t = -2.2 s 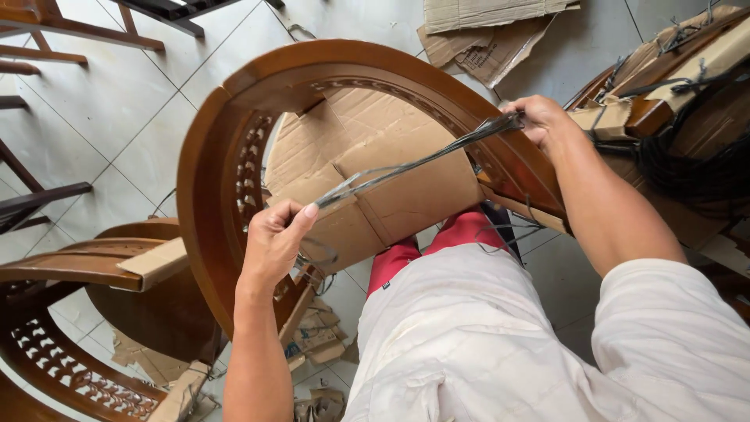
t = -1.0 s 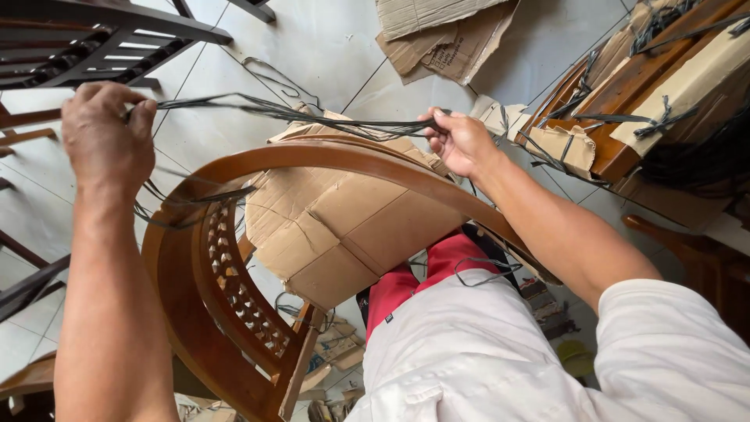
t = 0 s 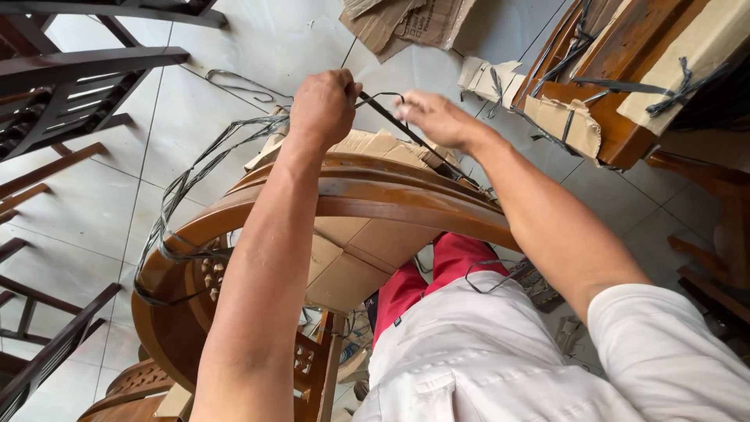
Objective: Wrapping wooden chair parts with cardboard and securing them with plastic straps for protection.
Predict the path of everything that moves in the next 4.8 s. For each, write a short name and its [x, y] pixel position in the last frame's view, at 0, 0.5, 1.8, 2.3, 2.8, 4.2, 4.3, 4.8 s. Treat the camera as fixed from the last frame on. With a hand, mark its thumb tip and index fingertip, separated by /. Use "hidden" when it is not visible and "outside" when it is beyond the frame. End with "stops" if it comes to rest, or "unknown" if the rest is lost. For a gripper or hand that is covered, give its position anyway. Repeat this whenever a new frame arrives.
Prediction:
curved wooden chair with cardboard-covered seat: [334, 234] [334, 234] [334, 234] [334, 234] [334, 234] [334, 234] [334, 234] [301, 220]
bundle of gray plastic strap: [275, 121] [279, 125] [306, 112] [310, 109] [308, 102] [259, 124] [242, 132] [172, 234]
left hand: [356, 82]/[348, 95] [354, 80]/[347, 93] [347, 69]/[342, 89] [345, 71]/[334, 92] [348, 54]/[333, 80] [306, 104]/[294, 121] [281, 108]/[266, 118] [215, 139]/[202, 155]
right hand: [401, 108]/[397, 107] [434, 80]/[424, 88] [447, 105]/[461, 120] unknown

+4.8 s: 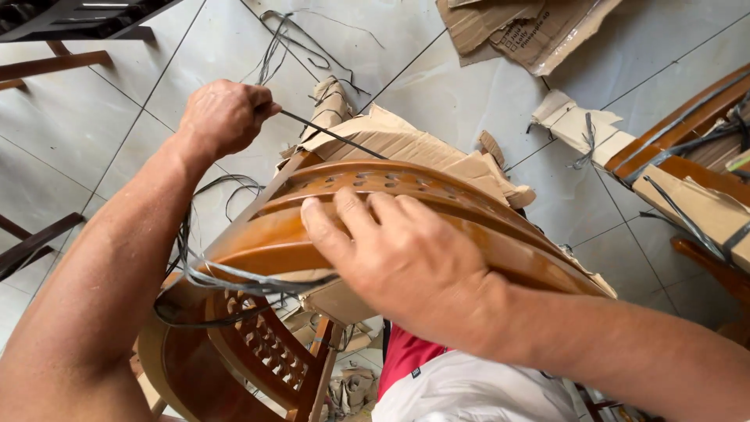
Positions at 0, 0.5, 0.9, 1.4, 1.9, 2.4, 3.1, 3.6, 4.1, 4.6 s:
curved wooden chair with cardboard-covered seat: [363, 234] [319, 219] [292, 232] [306, 229] [348, 231] [250, 237] [224, 267] [240, 270] [244, 274] [256, 274]
bundle of gray plastic strap: [193, 205] [210, 217] [262, 165] [258, 130] [262, 129] [259, 144] [236, 187] [227, 180] [216, 181] [232, 209]
left hand: [279, 103]/[255, 117] [245, 142]/[233, 159] [242, 164]/[240, 177] [247, 131]/[241, 151] [249, 126]/[244, 149] [250, 149]/[247, 164] [245, 194]/[232, 203] [213, 177]/[214, 186] [205, 184]/[214, 200] [222, 207]/[225, 228]
right hand: [338, 222]/[313, 202] [306, 237]/[303, 212] [344, 246]/[321, 211] [354, 143]/[340, 117] [358, 135]/[328, 140] [269, 312]/[234, 246] [307, 265]/[273, 207] [335, 258]/[297, 196] [337, 265]/[295, 195] [345, 246]/[309, 180]

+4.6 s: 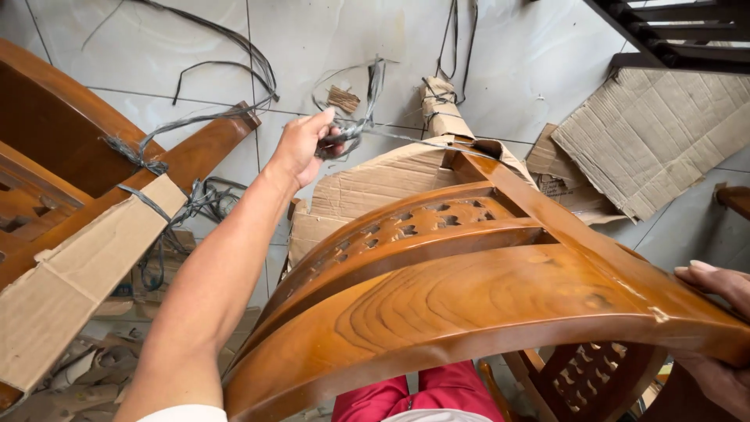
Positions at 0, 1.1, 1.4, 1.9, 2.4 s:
curved wooden chair with cardboard-covered seat: [445, 264] [442, 245] [441, 243] [434, 247] [312, 275]
bundle of gray plastic strap: [349, 127] [351, 112] [345, 86] [337, 99] [300, 131]
left hand: [334, 111]/[317, 136] [338, 76]/[331, 100] [345, 90]/[342, 79] [418, 131]/[407, 140] [334, 172]/[314, 185]
right hand: [662, 339]/[696, 265] [432, 134]/[438, 152] [433, 131]/[438, 149] [430, 137]/[428, 150] [480, 356]/[455, 244]

